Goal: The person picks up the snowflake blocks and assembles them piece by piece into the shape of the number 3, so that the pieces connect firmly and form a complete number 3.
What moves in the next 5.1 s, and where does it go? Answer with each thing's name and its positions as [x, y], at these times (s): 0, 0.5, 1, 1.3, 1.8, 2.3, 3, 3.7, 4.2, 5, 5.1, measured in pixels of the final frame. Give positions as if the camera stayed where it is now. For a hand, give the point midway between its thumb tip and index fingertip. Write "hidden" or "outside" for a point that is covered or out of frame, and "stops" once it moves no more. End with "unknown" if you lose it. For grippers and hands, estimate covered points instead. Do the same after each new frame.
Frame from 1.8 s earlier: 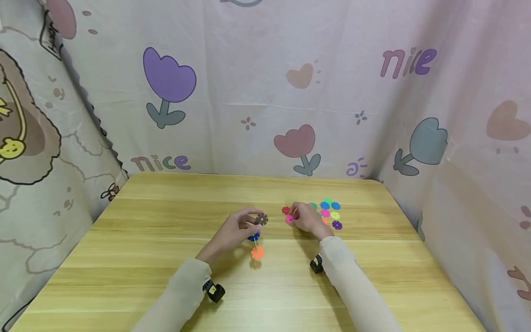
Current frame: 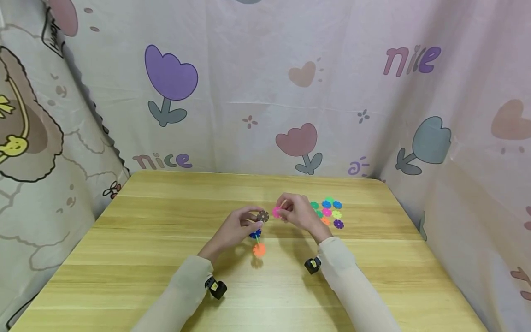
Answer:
pink snowflake block: [277, 212] [274, 211] [273, 212] [273, 212] [272, 214] [271, 215] [273, 217] [269, 216] [270, 217] [265, 215] [265, 215]
right hand: [271, 212] [269, 211] [269, 213] [268, 214] [267, 216] [266, 216] [269, 222] [265, 220] [264, 220] [306, 217] [309, 219]

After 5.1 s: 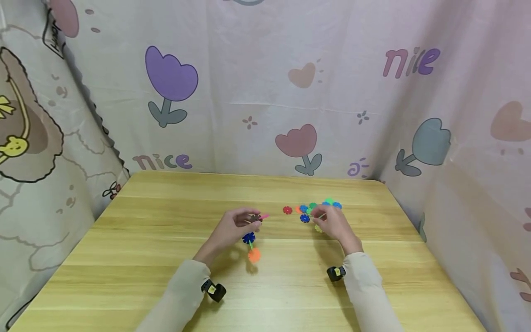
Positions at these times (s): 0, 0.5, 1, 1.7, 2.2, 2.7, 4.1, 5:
chain of snowflake blocks: [250, 238] [251, 239] [252, 240] [254, 242] [258, 246] [260, 246] [256, 242] [250, 242]
pink snowflake block: [265, 216] [267, 216] [266, 218] [271, 219] [276, 225] [277, 225] [274, 222] hidden
yellow snowflake block: [319, 228] [318, 229] [309, 227] [295, 223] [286, 222] [287, 221] [281, 221] [273, 220]
left hand: [255, 221] [254, 223] [255, 224] [259, 226] [265, 230] [266, 229] [262, 226] [264, 221]
right hand: [309, 220] [314, 228] [313, 233] [291, 221] [281, 218] [282, 219] [276, 220] [268, 217]

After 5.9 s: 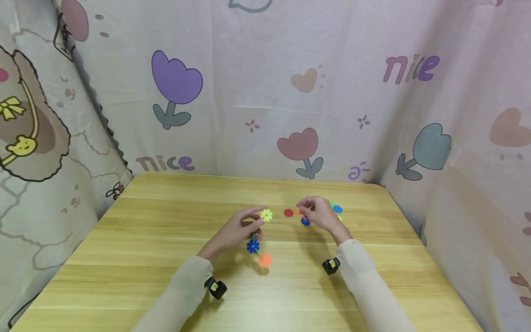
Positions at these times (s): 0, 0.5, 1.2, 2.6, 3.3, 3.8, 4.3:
dark blue snowflake block: [305, 221] [305, 220] [303, 227] [277, 219] [275, 220] [271, 222] [267, 221]
right hand: [294, 210] [300, 222] [297, 226] [272, 220] [270, 223] [265, 225] [263, 222]

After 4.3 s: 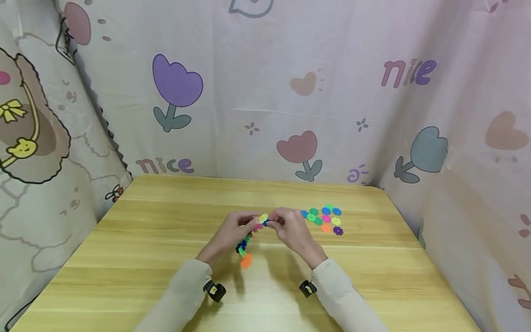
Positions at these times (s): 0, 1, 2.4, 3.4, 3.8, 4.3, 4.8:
chain of snowflake blocks: [244, 244] [246, 252] [249, 254] stops
pink snowflake block: [257, 227] [258, 230] hidden [247, 241] stops
yellow snowflake block: [263, 219] [264, 225] [256, 227] [250, 230] stops
left hand: [256, 220] [259, 231] [254, 229] [253, 232] [254, 230] stops
right hand: [262, 224] [266, 225] [290, 214] [281, 220] stops

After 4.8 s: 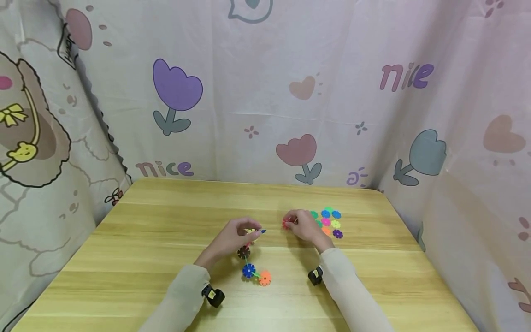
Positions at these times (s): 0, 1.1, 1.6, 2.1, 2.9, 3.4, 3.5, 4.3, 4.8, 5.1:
red snowflake block: [285, 224] [281, 226] [278, 228] [276, 229] [274, 229] [275, 231] [274, 229] [274, 232] [272, 230] [270, 232]
right hand: [279, 226] [275, 225] [271, 226] [268, 228] [269, 228] [268, 228] [268, 229] stops

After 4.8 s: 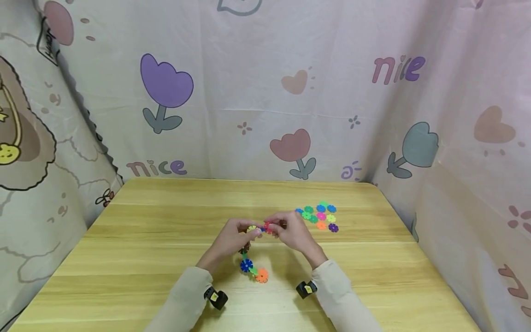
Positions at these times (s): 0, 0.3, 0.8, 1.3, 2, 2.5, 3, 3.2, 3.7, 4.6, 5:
yellow snowflake block: [251, 229] [249, 230] [243, 228] [242, 227] [243, 237] [245, 238] [245, 237] [246, 237] [248, 238] [244, 238] [242, 238]
red snowflake block: [268, 227] [266, 228] [261, 223] [259, 222] [255, 222] [255, 222] [256, 221] [256, 221] [256, 221] [253, 221] [251, 220]
light green snowflake block: [306, 215] [306, 215] [306, 215] [306, 215] [305, 214] [297, 215] [272, 217] [268, 219] [265, 220] stops
left hand: [257, 232] [259, 232] [253, 223] [250, 222] [248, 225] [249, 224] [249, 222] [249, 222] [250, 224] [249, 223] [246, 222]
right hand: [261, 227] [260, 226] [283, 214] [300, 214] [298, 218] [290, 216] [267, 220] [263, 223] [260, 225] [268, 219] [292, 210]

